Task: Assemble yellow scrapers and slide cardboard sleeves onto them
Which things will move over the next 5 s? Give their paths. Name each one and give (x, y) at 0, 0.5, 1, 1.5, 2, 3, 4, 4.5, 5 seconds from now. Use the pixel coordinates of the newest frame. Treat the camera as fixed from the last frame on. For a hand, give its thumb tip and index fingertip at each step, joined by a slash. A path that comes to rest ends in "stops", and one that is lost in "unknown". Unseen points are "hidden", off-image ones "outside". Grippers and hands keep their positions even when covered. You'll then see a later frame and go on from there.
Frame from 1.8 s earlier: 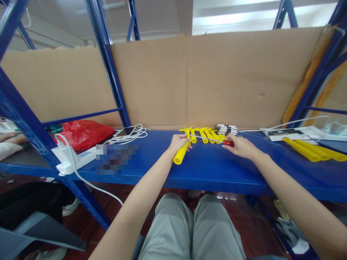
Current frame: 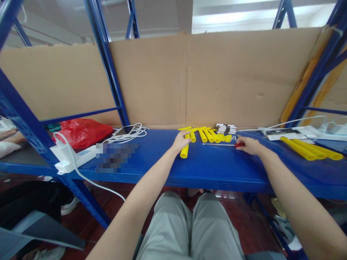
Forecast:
yellow scraper: (185, 147) (189, 148) (189, 147) (190, 146) (190, 145) (191, 145) (190, 146) (190, 144) (184, 140)
black and white cardboard sleeve: hidden hidden hidden hidden hidden (226, 127) (222, 110) (211, 117) (204, 123)
left hand: (190, 141)/(192, 131) (192, 142)/(196, 135) (194, 146)/(195, 136) (194, 143)/(196, 139) (185, 137)/(188, 133) (190, 141)/(193, 140) (188, 139)/(190, 133) (192, 139)/(185, 137) unknown
right hand: (238, 147)/(237, 146) (241, 147)/(235, 145) (240, 147)/(234, 141) (239, 143)/(234, 139) (240, 136)/(238, 135) (227, 122)/(230, 122) (225, 114)/(234, 111) (215, 124)/(219, 123) (209, 126)/(213, 127)

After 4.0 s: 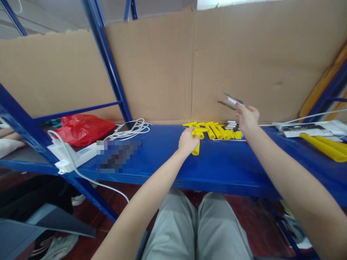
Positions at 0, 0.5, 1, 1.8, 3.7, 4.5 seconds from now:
yellow scraper: (197, 143) (196, 141) (190, 136) (180, 128) (210, 136) (222, 146)
black and white cardboard sleeve: (232, 103) (221, 111) (212, 118) (202, 128) (204, 122) (208, 124)
right hand: (237, 107)/(246, 104) (225, 119)/(230, 118) (219, 121)/(222, 122) (211, 126)/(213, 128) (212, 122)/(216, 126) (216, 122)/(221, 125)

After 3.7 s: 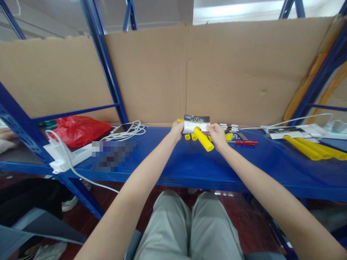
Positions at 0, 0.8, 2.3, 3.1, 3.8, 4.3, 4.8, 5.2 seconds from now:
yellow scraper: (202, 138) (213, 148) (208, 152) (310, 113) (309, 147) (308, 146) (316, 147) (327, 148)
black and white cardboard sleeve: (197, 124) (200, 127) (191, 133) (292, 93) (303, 131) (303, 131) (305, 131) (307, 132)
left hand: (189, 121)/(187, 118) (190, 120)/(194, 125) (186, 132)/(179, 122) (188, 132)/(183, 122) (190, 137)/(188, 127) (191, 136)/(190, 128) (193, 137)/(197, 137) (189, 139)/(192, 134)
right hand: (204, 124)/(207, 128) (208, 124)/(213, 127) (197, 141)/(193, 141) (281, 98)/(289, 106) (303, 134)/(301, 137) (301, 132)/(302, 138) unknown

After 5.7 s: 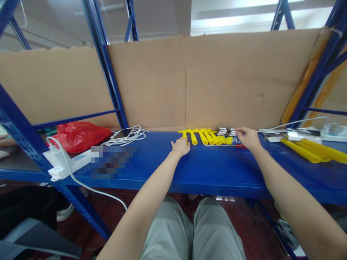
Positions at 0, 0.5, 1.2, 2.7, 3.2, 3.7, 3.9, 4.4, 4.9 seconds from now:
red-handled screwdriver: (234, 146) (234, 146) (234, 146) (236, 146) (240, 147) (244, 147) stops
yellow scraper: (184, 136) (181, 138) (176, 142) (166, 151) (172, 147) (184, 146) (185, 148) (186, 150) (187, 151)
left hand: (188, 143)/(188, 140) (180, 141)/(179, 141) (178, 143)/(182, 141) (174, 143)/(173, 140) (182, 138)/(183, 135) (194, 142)/(195, 140) (197, 145)/(198, 141) (198, 148)/(200, 143) (201, 149)/(202, 145)
right hand: (237, 132)/(231, 131) (236, 134)/(231, 133) (236, 135)/(231, 134) (242, 144)/(241, 145) unknown

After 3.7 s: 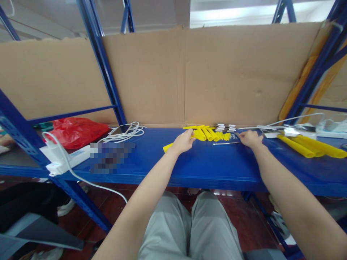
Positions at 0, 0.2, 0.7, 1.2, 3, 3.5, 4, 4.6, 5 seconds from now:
metal scraper blade: (239, 135) (239, 135) (239, 135) (239, 135) (239, 136) (219, 124) (199, 135) (201, 136) (202, 138)
left hand: (192, 138)/(193, 136) (195, 141)/(196, 137) (196, 144)/(198, 139) (199, 145)/(200, 141) (198, 145)/(200, 141) (197, 144)/(199, 139) (194, 140)/(196, 135) (194, 141)/(200, 136) (195, 143)/(202, 139)

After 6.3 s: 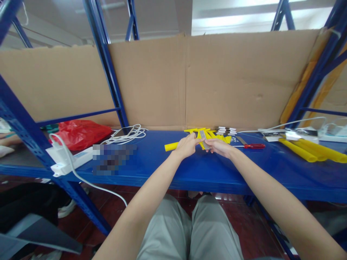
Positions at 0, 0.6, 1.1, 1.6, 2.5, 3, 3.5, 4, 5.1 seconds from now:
metal scraper blade: (204, 139) (204, 139) (204, 139) (209, 145) (211, 144) (205, 141) (205, 143) (207, 143) (208, 145)
right hand: (203, 140)/(202, 145) (201, 143)/(201, 145) (202, 143)/(202, 145) (206, 138)/(207, 139) (205, 136)/(210, 141) (219, 133)/(216, 136) (235, 137)/(232, 136) (229, 138)/(231, 139) (228, 140)/(229, 139)

